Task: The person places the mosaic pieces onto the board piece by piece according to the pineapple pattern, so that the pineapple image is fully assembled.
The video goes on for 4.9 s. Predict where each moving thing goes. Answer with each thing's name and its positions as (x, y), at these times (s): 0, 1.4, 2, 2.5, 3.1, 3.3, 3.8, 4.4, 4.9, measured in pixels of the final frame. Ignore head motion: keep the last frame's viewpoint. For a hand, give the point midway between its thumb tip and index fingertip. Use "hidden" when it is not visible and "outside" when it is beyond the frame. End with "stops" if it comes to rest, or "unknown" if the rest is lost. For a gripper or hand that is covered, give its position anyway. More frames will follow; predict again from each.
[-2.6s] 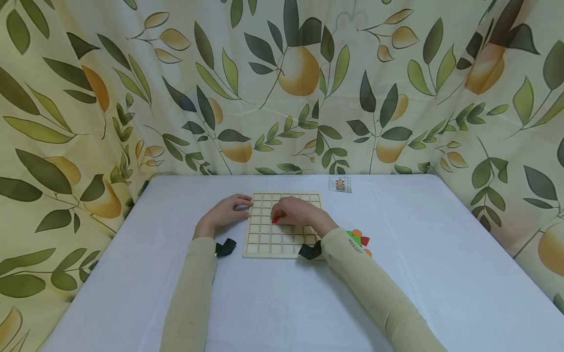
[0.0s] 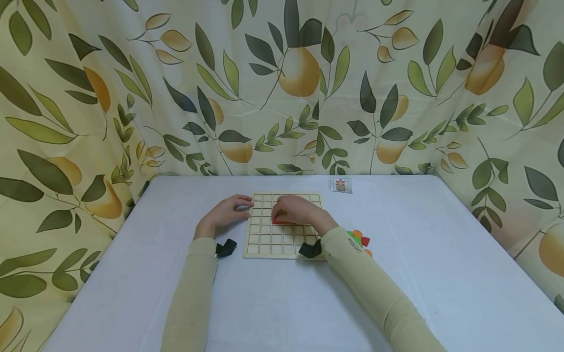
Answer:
right hand: (284, 220) (285, 222) (287, 220) (328, 197) (373, 216) (374, 224) (369, 238) stops

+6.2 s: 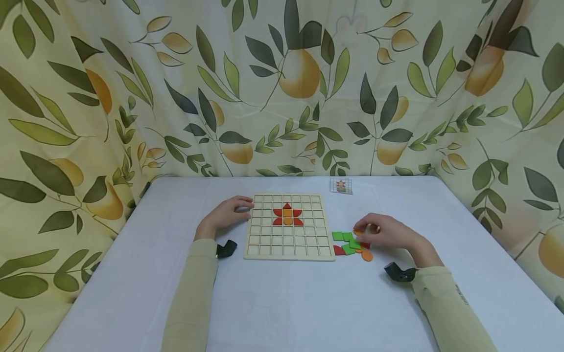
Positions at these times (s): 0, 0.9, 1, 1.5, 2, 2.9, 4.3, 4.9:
green square tile: (354, 243) (354, 240) (354, 240) (345, 224) (320, 219) (290, 224) (288, 230) (288, 230)
right hand: (365, 235) (365, 240) (365, 240) (355, 226) (331, 221) (301, 225) (312, 219) (370, 218)

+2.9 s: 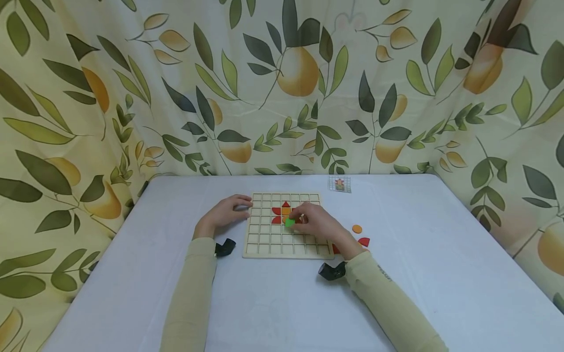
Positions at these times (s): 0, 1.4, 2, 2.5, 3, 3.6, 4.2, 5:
orange round tile: (357, 229) (357, 229) (357, 229) (357, 228) (356, 226) (318, 215) (280, 225) (276, 228)
right hand: (300, 224) (311, 217) (368, 217) (366, 229) (365, 227) (327, 217) (289, 227) (291, 223)

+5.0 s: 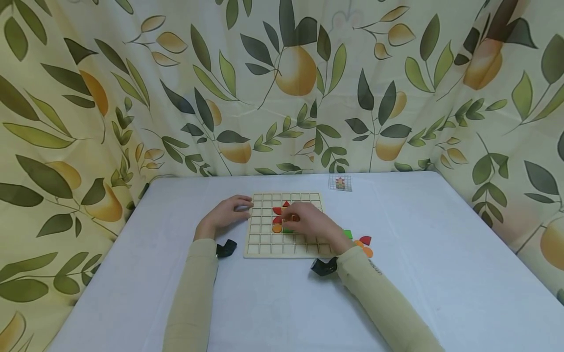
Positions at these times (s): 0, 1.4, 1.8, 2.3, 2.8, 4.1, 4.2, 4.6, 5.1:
orange round tile: (359, 243) (357, 241) (357, 240) (356, 231) (346, 221) (299, 228) stops
right hand: (292, 223) (367, 237) (366, 240) (364, 232) (355, 222) (307, 230) (308, 229) (326, 222) (369, 228)

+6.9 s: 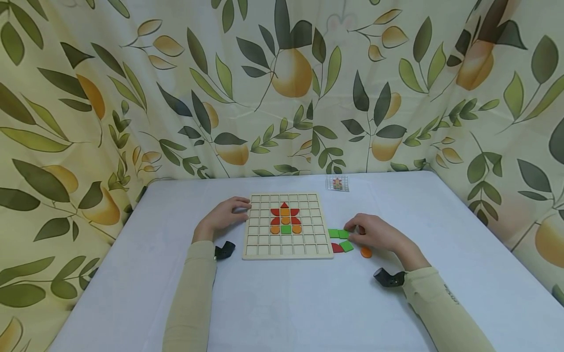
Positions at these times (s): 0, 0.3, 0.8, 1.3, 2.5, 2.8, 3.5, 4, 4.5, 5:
orange round tile: (366, 252) (366, 252) (366, 252) (366, 252) (366, 252) (366, 252) (356, 239) (309, 230) (288, 236) (286, 238)
right hand: (356, 234) (357, 235) (357, 234) (358, 235) (357, 234) (367, 241) (364, 239) (318, 232) (296, 237) (294, 240)

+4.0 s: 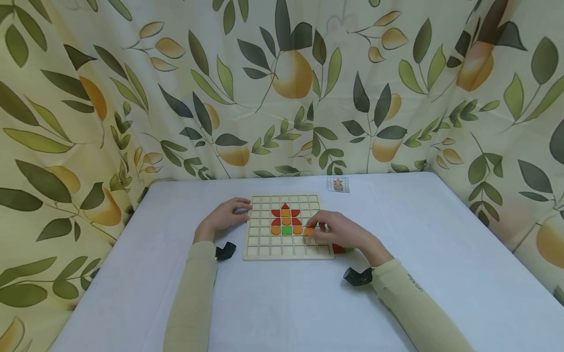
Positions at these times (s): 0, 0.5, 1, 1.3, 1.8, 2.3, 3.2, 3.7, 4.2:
orange round tile: (309, 231) (289, 236) (287, 239) (287, 240) (287, 239) (287, 239) (287, 239) (287, 239) hidden
green square tile: (346, 234) (346, 234) (346, 234) (346, 234) (346, 234) (346, 234) (339, 224) (305, 229) (278, 237)
right hand: (319, 233) (297, 237) (294, 241) (297, 241) (336, 228) (359, 234) (350, 224) (315, 230) (288, 239)

